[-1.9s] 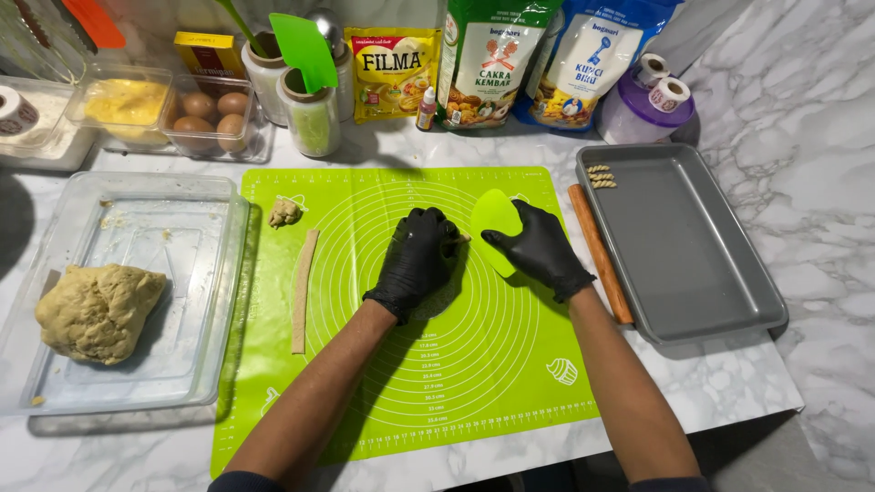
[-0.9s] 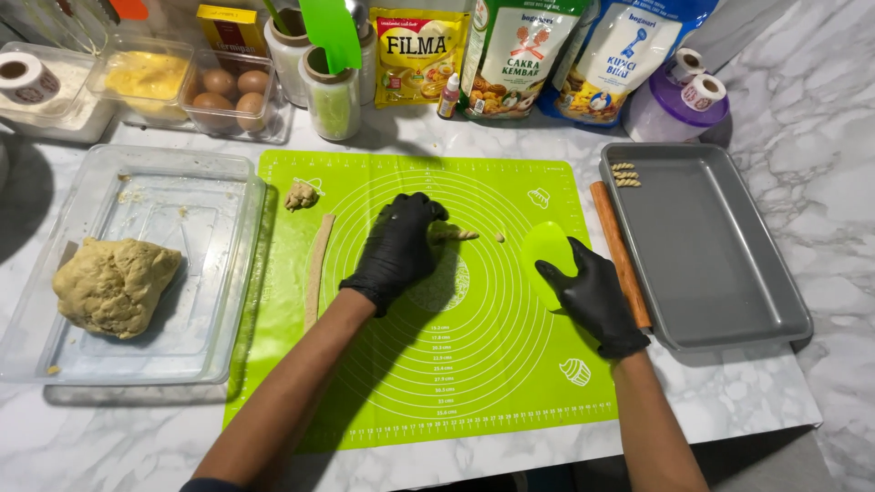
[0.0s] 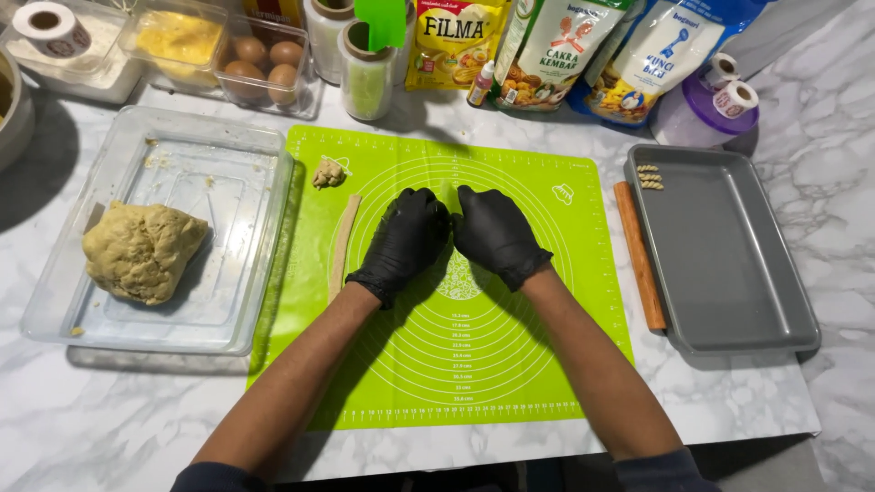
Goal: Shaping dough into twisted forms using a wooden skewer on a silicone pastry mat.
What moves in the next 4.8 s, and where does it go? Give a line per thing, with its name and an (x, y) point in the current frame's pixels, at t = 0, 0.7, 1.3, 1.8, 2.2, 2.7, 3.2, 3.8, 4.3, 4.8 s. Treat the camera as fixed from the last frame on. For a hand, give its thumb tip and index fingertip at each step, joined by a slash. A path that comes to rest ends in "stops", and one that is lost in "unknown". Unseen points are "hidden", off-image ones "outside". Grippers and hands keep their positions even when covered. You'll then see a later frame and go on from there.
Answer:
green plastic dough scraper: (450, 202) (567, 222) stops
twisted dough piece: (468, 224) (480, 223) (480, 223) (480, 223) (479, 221) (482, 220) (482, 221) (480, 220) (533, 216) (673, 192)
left hand: (443, 229)/(436, 219) (431, 226)/(431, 219) (418, 179)/(412, 161) (336, 163)/(322, 162) (440, 219)/(442, 201) (453, 210)/(440, 209) (456, 218)/(446, 216) (451, 221)/(446, 220) (504, 218)/(500, 216) (657, 183)/(649, 182)
right hand: (450, 219)/(462, 196) (525, 229)/(524, 220) (472, 211)/(470, 187) (498, 231)/(498, 217) (503, 226)/(503, 217) (505, 226)/(504, 219) (508, 225)/(508, 219) (504, 224)/(504, 222) (554, 217)/(556, 214) (686, 195)/(690, 189)

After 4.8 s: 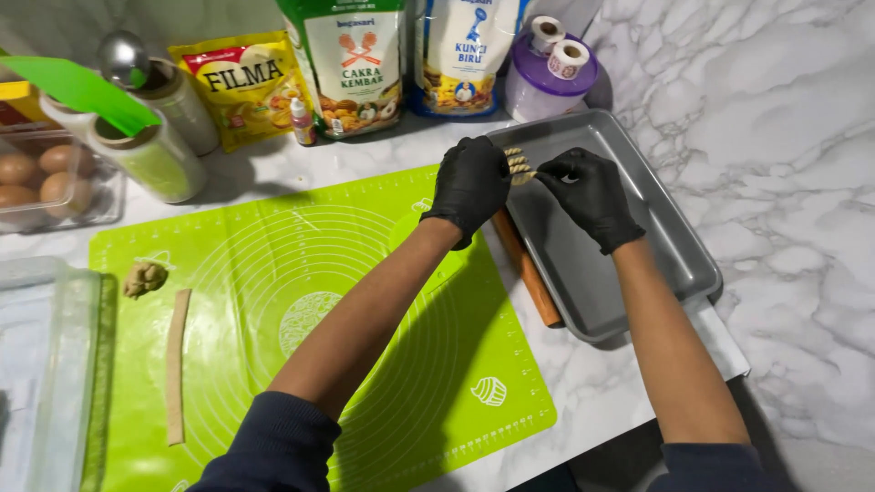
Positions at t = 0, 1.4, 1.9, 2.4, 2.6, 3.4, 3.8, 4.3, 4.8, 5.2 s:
long dough strip: (174, 366) (174, 366) (174, 366) (174, 366) (164, 386) outside (262, 368) (269, 338) (256, 338) (277, 326)
left hand: (507, 171)/(500, 172) (433, 177)/(428, 183) (227, 263)/(233, 251) (208, 272)/(199, 259) (207, 269)/(190, 253) (171, 386)/(187, 355) (263, 320)/(264, 301) (261, 311)/(259, 301) (255, 317)/(251, 308) (256, 318)/(254, 314)
right hand: (538, 176)/(539, 168) (553, 159)/(554, 151) (375, 262)/(372, 256) (385, 260)/(371, 235) (383, 257)/(370, 233) (248, 488)/(221, 436) (345, 340)/(345, 328) (353, 301)/(348, 284) (359, 294)/(356, 279) (373, 296)/(368, 281)

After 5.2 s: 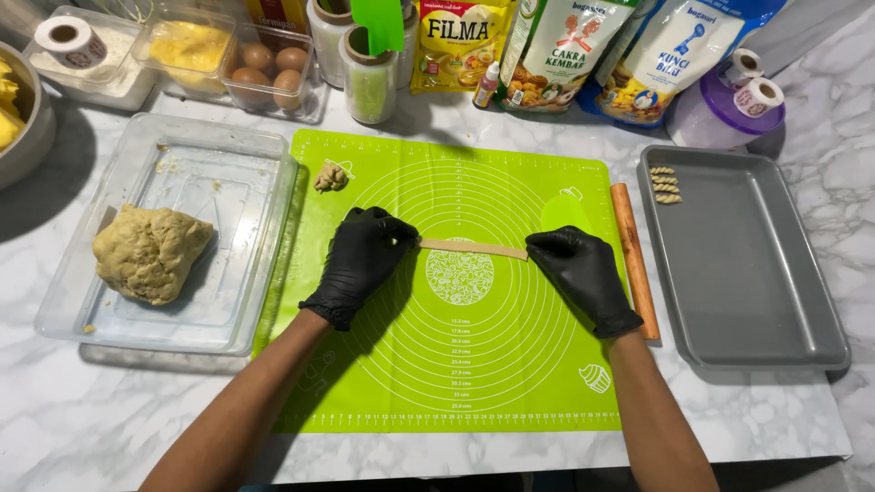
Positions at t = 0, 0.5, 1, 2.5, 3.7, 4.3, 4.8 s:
long dough strip: (473, 247) (417, 245) (410, 246) (467, 252) (494, 253) stops
left hand: (412, 241)/(411, 237) (409, 241)/(409, 235) (408, 247)/(406, 245) (434, 261)/(428, 243) (452, 265)/(450, 251) (462, 270)/(461, 253) (476, 272)/(476, 248)
right hand: (528, 254)/(527, 240) (423, 246)/(423, 232) (421, 247)/(421, 245) (451, 250)/(447, 244) (475, 253)/(472, 244) (491, 253)/(488, 245) (498, 255)/(498, 246)

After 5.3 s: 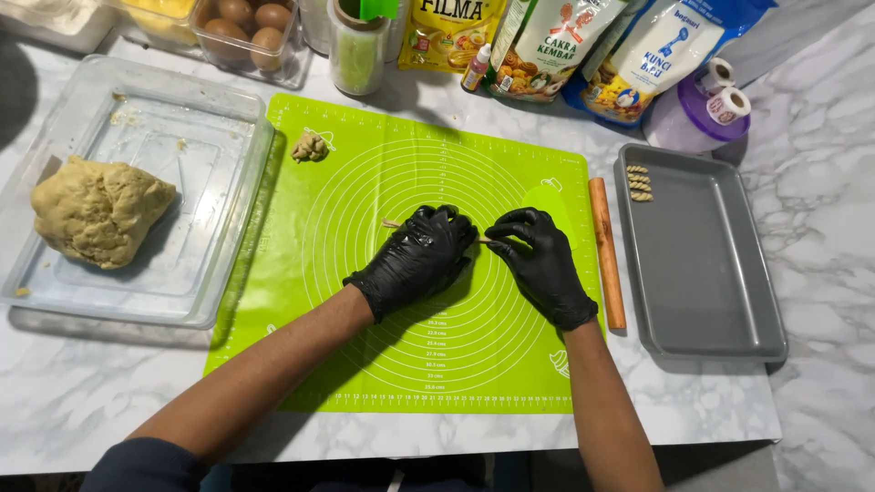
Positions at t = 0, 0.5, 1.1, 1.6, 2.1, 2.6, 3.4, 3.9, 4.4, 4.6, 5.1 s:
long dough strip: (476, 239) (401, 227) (407, 226) (405, 226) (457, 237) (458, 250) (439, 296) (439, 329) (456, 234) (458, 228) (475, 250)
left hand: (474, 261)/(469, 225) (484, 259)/(478, 229) (487, 269)/(493, 239) (473, 296)/(485, 228) (444, 295)/(442, 219) (443, 318)/(452, 247) (435, 357)/(442, 281) (370, 328)/(383, 302) (405, 235)/(405, 231) (411, 238)/(419, 210) (452, 293)/(470, 257)
right hand: (487, 240)/(488, 232) (493, 244)/(496, 233) (507, 252)/(507, 245) (490, 270)/(495, 240) (454, 277)/(472, 229) (442, 286)/(462, 235) (418, 332)/(437, 276) (485, 350)/(489, 320) (500, 262)/(503, 253) (494, 251)/(500, 231) (470, 280)/(487, 241)

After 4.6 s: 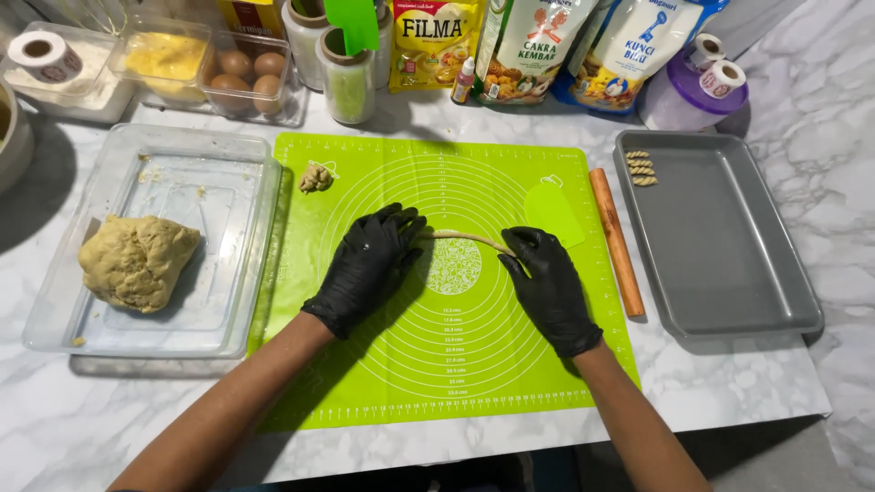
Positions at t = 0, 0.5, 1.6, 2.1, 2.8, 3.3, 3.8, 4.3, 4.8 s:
long dough strip: (462, 235) (481, 254) (461, 302) (442, 339) (458, 329) (476, 264) (468, 295) (466, 320) (461, 341)
left hand: (418, 251)/(422, 223) (463, 299)/(476, 262) (457, 357)/(462, 290) (427, 415)/(437, 342) (407, 318)/(417, 302) (467, 299)/(476, 251) (463, 375)/(465, 302) (434, 383)/(434, 304) (411, 392)/(404, 307)
right hand: (500, 254)/(503, 234) (480, 284)/(492, 244) (446, 336)/(465, 281) (425, 406)/(442, 342) (498, 338)/(497, 326) (465, 289)/(477, 248) (450, 356)/(471, 295) (470, 384)/(505, 317) (488, 388)/(529, 326)

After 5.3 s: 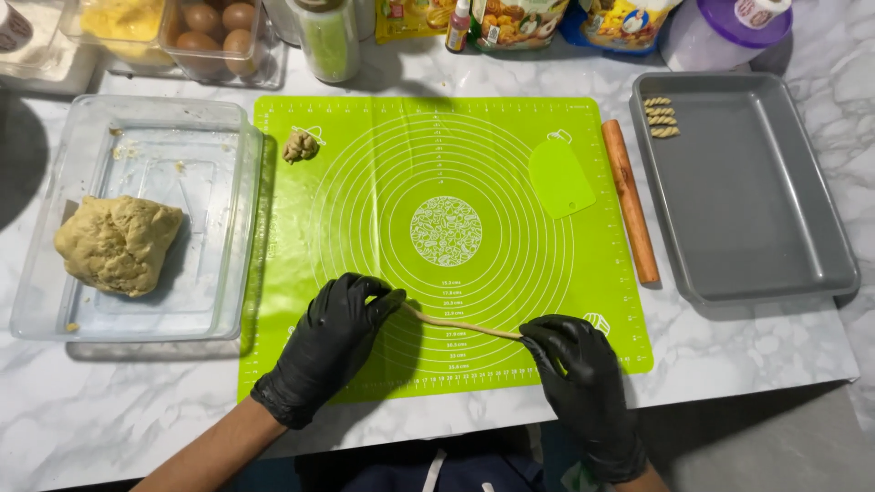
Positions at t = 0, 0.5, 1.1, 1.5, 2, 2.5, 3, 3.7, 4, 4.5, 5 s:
long dough strip: (462, 325) (490, 222) (480, 230) (465, 256) (463, 287) (464, 311) (483, 268) (485, 265) (479, 261) (479, 248) (490, 242)
left hand: (393, 303)/(386, 287) (423, 204)/(419, 205) (445, 273)/(456, 210) (458, 314)/(460, 241) (433, 346)/(436, 273) (385, 316)/(395, 289) (418, 250)/(422, 237) (464, 242)/(472, 223) (481, 247)/(496, 229) (486, 232)/(500, 211) (482, 226)/(481, 207)
right hand: (528, 343)/(523, 327) (541, 252)/(551, 246) (478, 266)/(505, 214) (448, 303)/(473, 241) (465, 329)/(495, 264) (525, 337)/(531, 303) (540, 306)/(544, 289) (530, 261)/(516, 252) (499, 250)/(488, 240) (503, 244)/(492, 222) (488, 260)/(505, 242)

